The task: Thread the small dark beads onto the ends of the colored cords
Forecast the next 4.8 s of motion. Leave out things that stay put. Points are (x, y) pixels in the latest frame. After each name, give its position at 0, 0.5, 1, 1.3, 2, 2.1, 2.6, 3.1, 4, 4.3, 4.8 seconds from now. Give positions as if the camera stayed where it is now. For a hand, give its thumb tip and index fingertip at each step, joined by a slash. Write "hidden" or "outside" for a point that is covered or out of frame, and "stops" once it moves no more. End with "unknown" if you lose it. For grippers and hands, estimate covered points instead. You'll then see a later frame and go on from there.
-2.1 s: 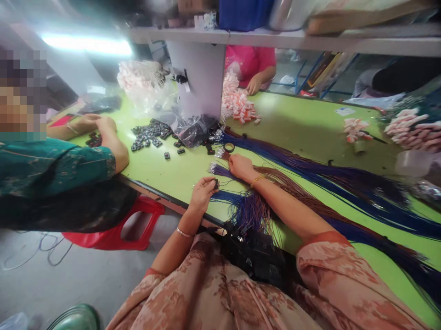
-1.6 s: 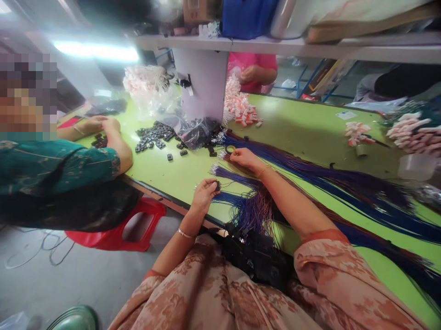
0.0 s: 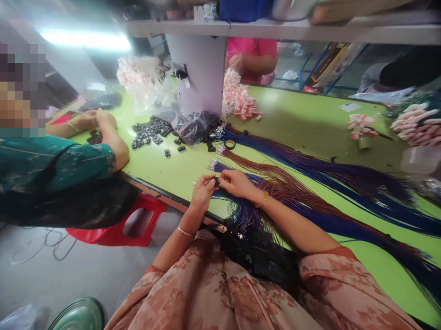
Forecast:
small black connector bead: (167, 153) (167, 153) (167, 153) (167, 153) (167, 153) (172, 169) (181, 174) (203, 178) (208, 184) (205, 182) (204, 180)
blue cord: hidden hidden hidden hidden hidden hidden (210, 173) (211, 180) (213, 186) stops
left hand: (217, 180)/(214, 177) (234, 196)/(235, 191) (217, 178)/(224, 173) (169, 159)/(172, 153) (169, 177)/(170, 163) (172, 178)/(174, 165) (184, 178)/(183, 171) (204, 182)/(204, 172) (211, 189)/(209, 178) (209, 187)/(206, 178) (206, 179)/(204, 174)
right hand: (221, 180)/(223, 184) (227, 173)/(227, 178) (216, 186)/(216, 188) (216, 187)/(218, 189) (219, 180)/(218, 181) (216, 178)/(215, 179) (209, 176)/(211, 179) (212, 180)/(217, 186) (213, 188)/(215, 192) (221, 162)/(221, 165) (217, 161)/(217, 162)

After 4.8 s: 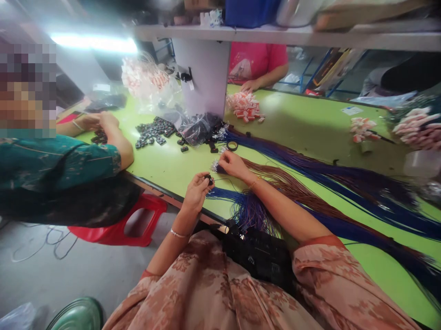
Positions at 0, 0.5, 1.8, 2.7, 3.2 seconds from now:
small black connector bead: (209, 180) (213, 180) (218, 180) stops
purple cord: (218, 165) (218, 178) hidden hidden hidden
brown cord: hidden hidden hidden (221, 160) (221, 178)
left hand: (210, 179)/(207, 175) (211, 179)/(211, 174) (219, 179)/(216, 176) (217, 178)/(214, 175) (215, 178)/(214, 175)
right hand: (220, 162)/(220, 163) (218, 180)/(223, 184) (226, 166)/(225, 169) (222, 159)/(221, 161) (221, 179)/(224, 181)

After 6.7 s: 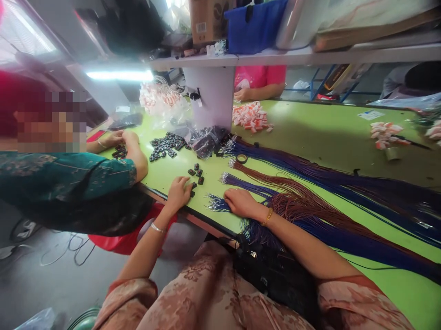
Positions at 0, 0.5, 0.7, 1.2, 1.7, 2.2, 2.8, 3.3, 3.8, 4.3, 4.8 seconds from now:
small black connector bead: (192, 193) (189, 198) (193, 199) (215, 198) (224, 199) (224, 202) (223, 200) (226, 197) (227, 196) stops
blue cord: hidden hidden (228, 192) (229, 193) (229, 198) (228, 201) (232, 203) hidden hidden hidden hidden
purple cord: hidden hidden hidden hidden hidden hidden hidden (234, 178) (233, 194) stops
left hand: (192, 183)/(192, 177) (193, 198)/(193, 196) (194, 201)/(196, 200) (217, 199)/(215, 192) (222, 199)/(223, 192) (226, 201)/(224, 194) (226, 201)/(224, 195) (228, 198)/(227, 191) (228, 196)/(227, 190) (227, 196)/(227, 191) (230, 199)/(228, 191)
right hand: (227, 200)/(228, 202) (229, 194)/(229, 197) (230, 196)/(229, 197) (230, 198)/(231, 200) (231, 201)/(234, 204) (230, 204)/(231, 206) (239, 183)/(239, 183) (236, 179)/(235, 180) (235, 197)/(238, 199) (235, 199)/(238, 202) (233, 197)/(239, 204)

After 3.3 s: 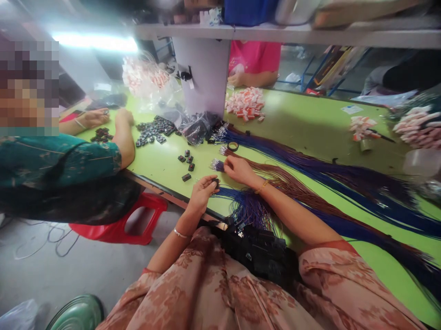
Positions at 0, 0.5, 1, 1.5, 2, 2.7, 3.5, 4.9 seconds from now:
purple cord: (224, 165) (223, 180) (222, 182) (223, 183) (223, 184) (229, 182) hidden hidden
brown cord: hidden hidden hidden hidden hidden (237, 154) (225, 178) hidden
left hand: (218, 183)/(217, 177) (217, 182)/(217, 176) (217, 182)/(217, 177) (220, 184)/(218, 177) (221, 183)/(218, 178) (221, 182)/(220, 177) (218, 181)/(217, 176) (285, 247)/(288, 235)
right hand: (226, 166)/(225, 167) (224, 183)/(228, 185) (224, 184)/(227, 188) (223, 183)/(228, 189) (224, 186)/(225, 189) (238, 155)/(238, 155) (225, 180)/(229, 184) (220, 188)/(221, 188)

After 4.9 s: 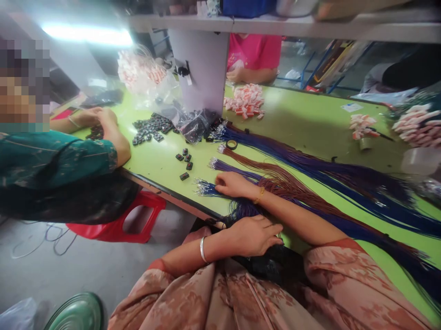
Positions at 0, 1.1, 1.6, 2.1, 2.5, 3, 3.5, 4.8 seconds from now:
small black connector bead: (184, 176) (195, 177) (209, 182) (205, 180) (215, 186) (211, 183) (214, 186) (214, 182)
left hand: (283, 247)/(286, 235) (195, 177)/(193, 172) (209, 184)/(208, 178) (206, 179)/(201, 174) (213, 186)/(210, 180) (210, 184)/(211, 176) (215, 186)/(213, 178) (213, 180)/(213, 174)
right hand: (218, 187)/(219, 187) (219, 182)/(220, 184) (218, 188)/(222, 190) (219, 187)/(221, 190) (219, 183)/(221, 185) (220, 188)/(222, 190) (218, 188)/(220, 190) (217, 166)/(217, 168)

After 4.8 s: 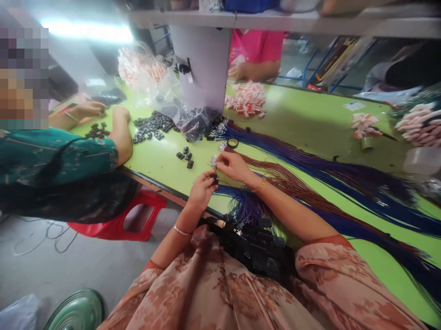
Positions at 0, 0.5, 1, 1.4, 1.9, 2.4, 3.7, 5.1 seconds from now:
purple cord: (216, 165) (222, 179) (222, 180) (222, 182) hidden hidden hidden hidden
brown cord: hidden hidden hidden hidden hidden (237, 154) (222, 170) (223, 182)
right hand: (218, 165)/(218, 166) (224, 181)/(226, 184) (224, 182)/(227, 185) (223, 183)/(224, 186) (237, 156)/(237, 157) (238, 154)/(240, 156) (225, 169)/(225, 171) (224, 184)/(225, 186)

